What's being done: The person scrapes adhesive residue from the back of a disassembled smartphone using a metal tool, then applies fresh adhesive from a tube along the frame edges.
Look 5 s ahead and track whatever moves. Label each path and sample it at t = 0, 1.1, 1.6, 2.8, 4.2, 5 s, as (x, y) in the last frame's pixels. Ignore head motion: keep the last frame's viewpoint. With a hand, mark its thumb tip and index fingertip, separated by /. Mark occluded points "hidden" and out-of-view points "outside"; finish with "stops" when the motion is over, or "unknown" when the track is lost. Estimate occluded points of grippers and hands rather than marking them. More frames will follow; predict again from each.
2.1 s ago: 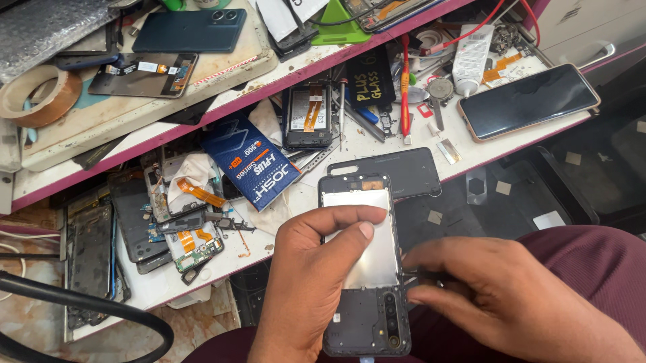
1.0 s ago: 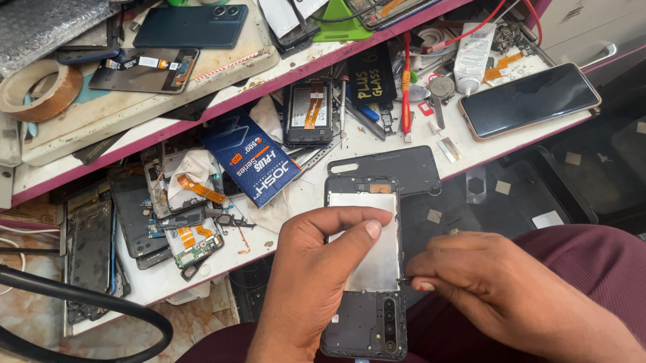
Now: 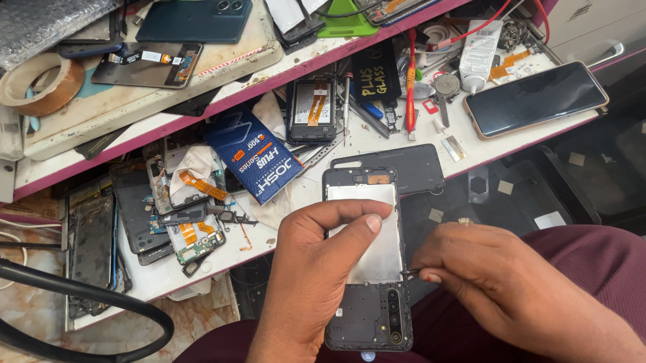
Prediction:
black metal tweezers: (412, 272) (409, 275) (409, 271) (426, 271) (405, 273) (429, 275)
left hand: (373, 224)/(388, 216) (373, 224)/(388, 216) (372, 222)/(385, 214) (366, 215)/(379, 209) stops
right hand: (435, 286)/(428, 273) (419, 289)/(413, 274) (421, 290)/(424, 274) (421, 294)/(420, 271) (418, 288)/(422, 276) (418, 294)/(417, 271)

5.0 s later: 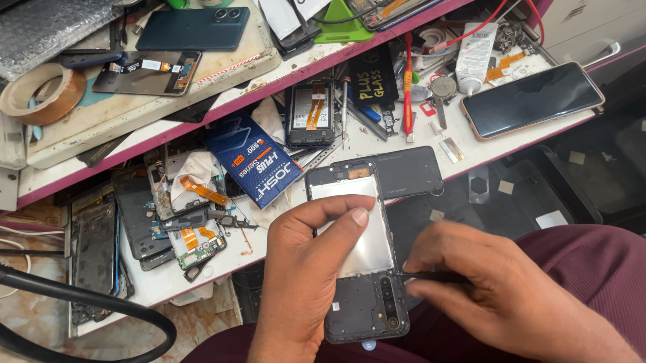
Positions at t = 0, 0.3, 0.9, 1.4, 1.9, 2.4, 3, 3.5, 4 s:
black metal tweezers: (429, 276) (406, 279) (405, 277) (404, 277) (405, 273) (405, 282) (404, 280) (421, 278) (404, 287)
right hand: (418, 296)/(416, 273) (421, 288)/(415, 281) (419, 290)/(410, 276) (417, 288)/(404, 274) (418, 290)/(413, 274) (417, 295)/(404, 279) (424, 291)/(414, 282) (417, 298)/(411, 279) (419, 294)/(409, 285)

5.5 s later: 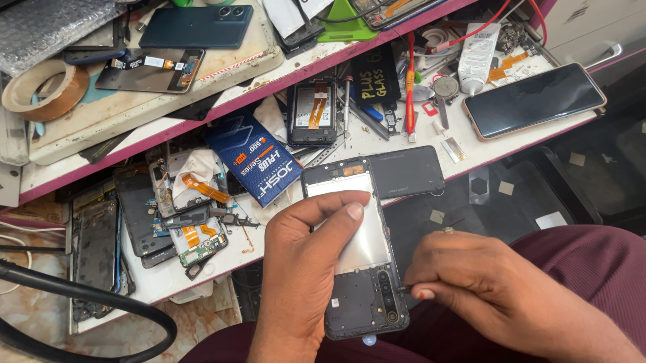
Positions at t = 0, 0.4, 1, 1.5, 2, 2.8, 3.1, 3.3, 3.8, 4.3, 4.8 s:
disassembled black smartphone: (355, 247) (353, 245) (358, 248) (354, 246) (352, 245) (333, 236) (349, 244) (375, 216) (396, 211) (401, 215) (393, 205)
black metal tweezers: (406, 288) (433, 285) (408, 293) (404, 288) (407, 288) (421, 264) (426, 254) (423, 245) (420, 243) hidden hidden
left hand: (356, 212)/(370, 203) (351, 209)/(365, 199) (356, 212)/(371, 205) (352, 207)/(366, 199) (351, 208)/(363, 199) (273, 186)/(334, 189) (352, 207)/(371, 202) (391, 244)/(403, 223) (413, 249)/(406, 240) (414, 255)/(405, 247) (410, 246)/(406, 237)
right hand: (417, 298)/(417, 294) (413, 306)/(416, 283) (423, 299)/(417, 297) (418, 298)/(415, 287) (421, 297)/(415, 291) (426, 288)/(417, 294) (438, 251)/(424, 253) (432, 243)/(424, 248) (429, 242)/(417, 245) (430, 248)/(420, 243) (438, 252)/(422, 233)

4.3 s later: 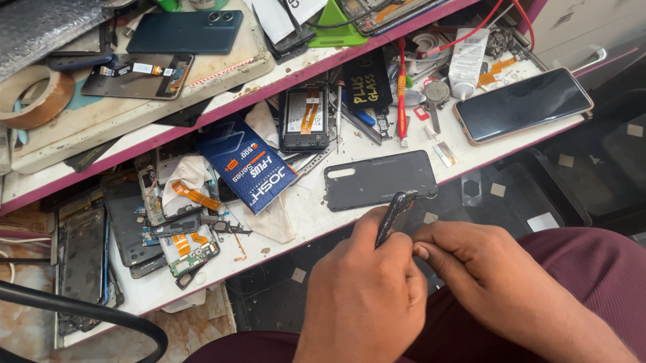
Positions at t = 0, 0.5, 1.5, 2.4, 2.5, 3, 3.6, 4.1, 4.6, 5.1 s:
disassembled black smartphone: (395, 220) (387, 210) (387, 223) (385, 219) (384, 219) (397, 220) (386, 218) (406, 227) (378, 216) (380, 214)
black metal tweezers: hidden hidden (441, 216) (427, 222) (427, 223) (431, 226) (420, 221) (452, 227) (423, 206) (426, 205)
small silver razor blade: (445, 154) (445, 154) (446, 155) (455, 207) (456, 208) (459, 207) (448, 211) (524, 154) (456, 177) (465, 165)
left hand: (408, 261)/(399, 253) (405, 251)/(400, 242) (424, 240)/(393, 265) (420, 248)/(390, 260) (428, 243)/(389, 263) (438, 252)/(399, 260) (416, 241)/(391, 254) (440, 256)/(399, 278) (406, 231)/(384, 252) (412, 230)/(379, 269)
right hand: (424, 252)/(414, 248) (432, 257)/(416, 237) (451, 181)/(458, 165) (477, 207)/(463, 203) (476, 206)/(462, 200) (482, 202)/(463, 187) (480, 205)/(485, 179) (539, 161)/(554, 151) (475, 174)/(466, 170) (476, 159)/(474, 160)

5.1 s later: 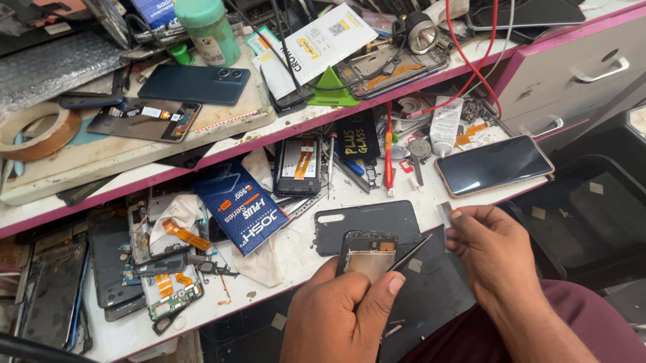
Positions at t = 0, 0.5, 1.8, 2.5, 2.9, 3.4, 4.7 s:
disassembled black smartphone: (367, 260) (370, 259) (343, 276) (334, 267) (339, 278) (333, 281) (361, 256)
black metal tweezers: (411, 253) (413, 250) (459, 246) (431, 260) (405, 277) (377, 309) (419, 272)
small silver razor blade: (446, 215) (443, 210) (432, 201) stops
left hand: (398, 278)/(365, 317) (399, 272)/(377, 308) (298, 231)/(341, 245) (262, 261)/(340, 213) (269, 260)/(327, 209) (261, 275)/(321, 216) (330, 267)/(323, 223)
right hand: (456, 210)/(455, 211) (456, 210)/(451, 206) (458, 240)/(435, 236) (411, 284)/(398, 260) (415, 291)/(403, 262) (394, 327)/(391, 306) (425, 287)/(428, 267)

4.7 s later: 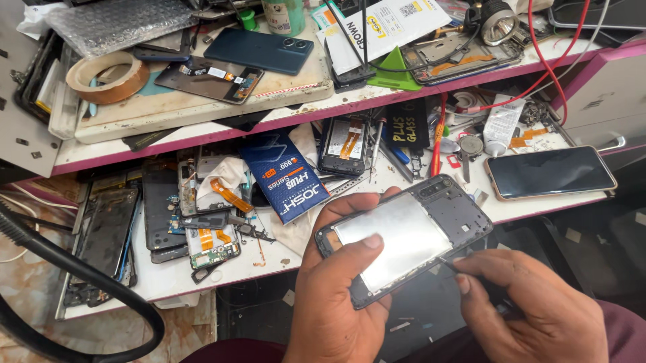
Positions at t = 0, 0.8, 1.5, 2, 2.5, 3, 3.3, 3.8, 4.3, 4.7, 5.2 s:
disassembled black smartphone: (404, 240) (401, 235) (408, 244) (400, 225) (439, 238) (416, 281) (410, 263) (430, 276) (358, 275) (407, 247) (416, 241)
black metal tweezers: (454, 267) (501, 281) (453, 273) (465, 265) (477, 258) (483, 268) (473, 273) (481, 274) (487, 276) (477, 232) (464, 180)
left hand: (372, 245)/(368, 203) (385, 244)/(375, 207) (406, 253)/(402, 218) (398, 251)/(398, 218) (435, 276)/(448, 228) (436, 276)/(429, 232) (434, 278)/(437, 239) (431, 305)/(451, 243) (378, 275)/(354, 223) (438, 282)/(419, 208) (449, 270)/(378, 195)
right hand: (458, 284)/(465, 264) (473, 273)/(481, 238) (443, 276)/(451, 261) (429, 283)/(435, 278) (456, 258)/(436, 259) (447, 276)/(436, 256) (448, 275)/(442, 259) (444, 271)/(457, 257) (465, 295)/(458, 280) (488, 210)/(500, 180) (522, 199)/(527, 181)

